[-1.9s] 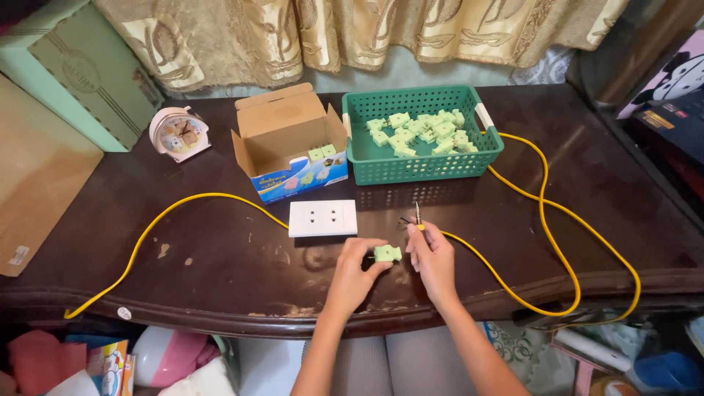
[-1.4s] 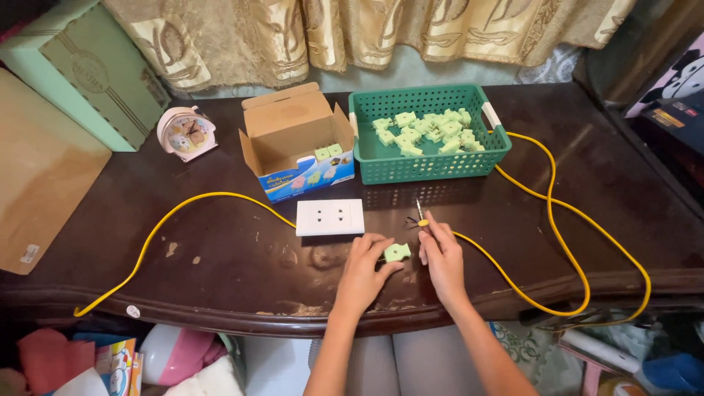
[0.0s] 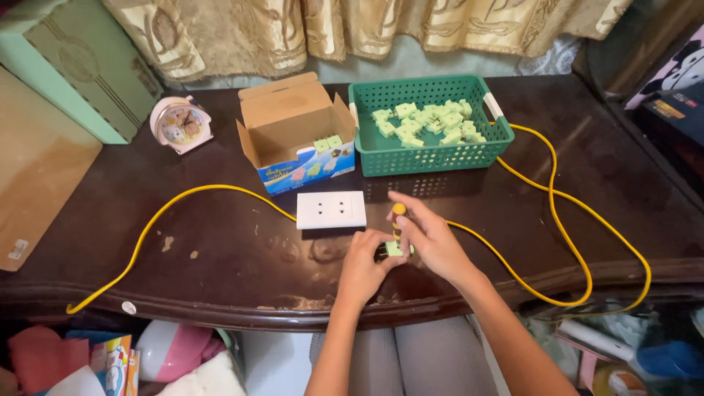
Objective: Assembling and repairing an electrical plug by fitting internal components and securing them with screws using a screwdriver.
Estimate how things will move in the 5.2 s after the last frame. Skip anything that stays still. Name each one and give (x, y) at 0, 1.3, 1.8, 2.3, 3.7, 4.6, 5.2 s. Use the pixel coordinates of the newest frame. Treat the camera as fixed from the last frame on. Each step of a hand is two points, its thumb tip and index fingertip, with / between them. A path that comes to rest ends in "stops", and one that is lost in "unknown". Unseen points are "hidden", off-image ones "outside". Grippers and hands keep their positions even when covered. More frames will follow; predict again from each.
red and yellow screwdriver: (398, 222) (414, 224) (411, 227) (410, 225) (406, 224) stops
right hand: (401, 219)/(388, 197) (431, 209)/(412, 198) (421, 212)/(414, 208) (418, 207)/(408, 202) (420, 205)/(404, 196) (412, 208)/(394, 195) (413, 204)/(394, 195)

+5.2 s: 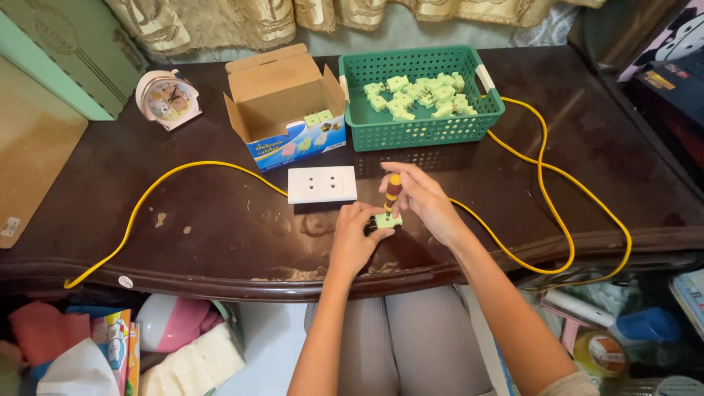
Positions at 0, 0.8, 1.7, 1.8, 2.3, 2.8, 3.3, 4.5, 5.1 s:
red and yellow screwdriver: (392, 194) (394, 196) (392, 196) (393, 194) (399, 194) (421, 179) (403, 196) stops
left hand: (393, 232)/(385, 215) (392, 232)/(385, 214) (392, 231)/(383, 211) (393, 233)/(383, 212) (393, 231)/(383, 206) (391, 228)/(374, 191) stops
right hand: (401, 175)/(382, 166) (398, 178)/(389, 175) (394, 184)/(389, 182) (400, 177)/(384, 173) (405, 178)/(393, 169) (430, 162)/(425, 158) (405, 187)/(400, 173) (405, 191)/(394, 174) (403, 187)/(399, 173)

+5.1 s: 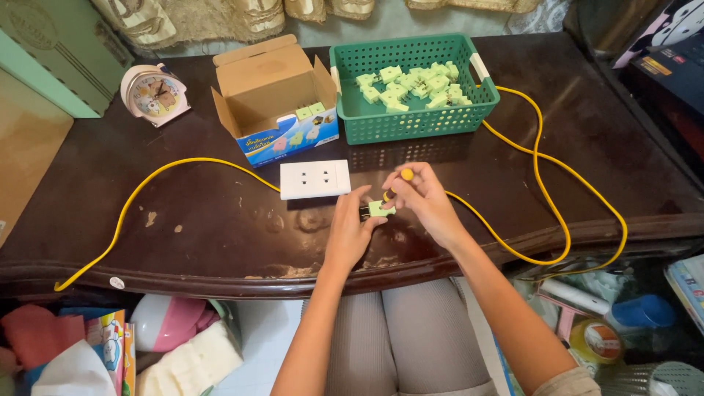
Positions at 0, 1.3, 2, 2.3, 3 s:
light green electrical plug: (381, 208) (377, 210) (381, 209) (382, 208) (384, 224)
red and yellow screwdriver: (394, 189) (391, 186) (394, 187) (401, 180) (409, 184)
left hand: (386, 222)/(369, 190) (386, 222)/(369, 190) (386, 221)/(368, 189) (385, 220)/(367, 189) (388, 239)/(372, 199)
right hand: (396, 180)/(393, 166) (403, 178)/(388, 160) (396, 177)/(393, 166) (408, 168)/(403, 157) (419, 171)/(413, 167)

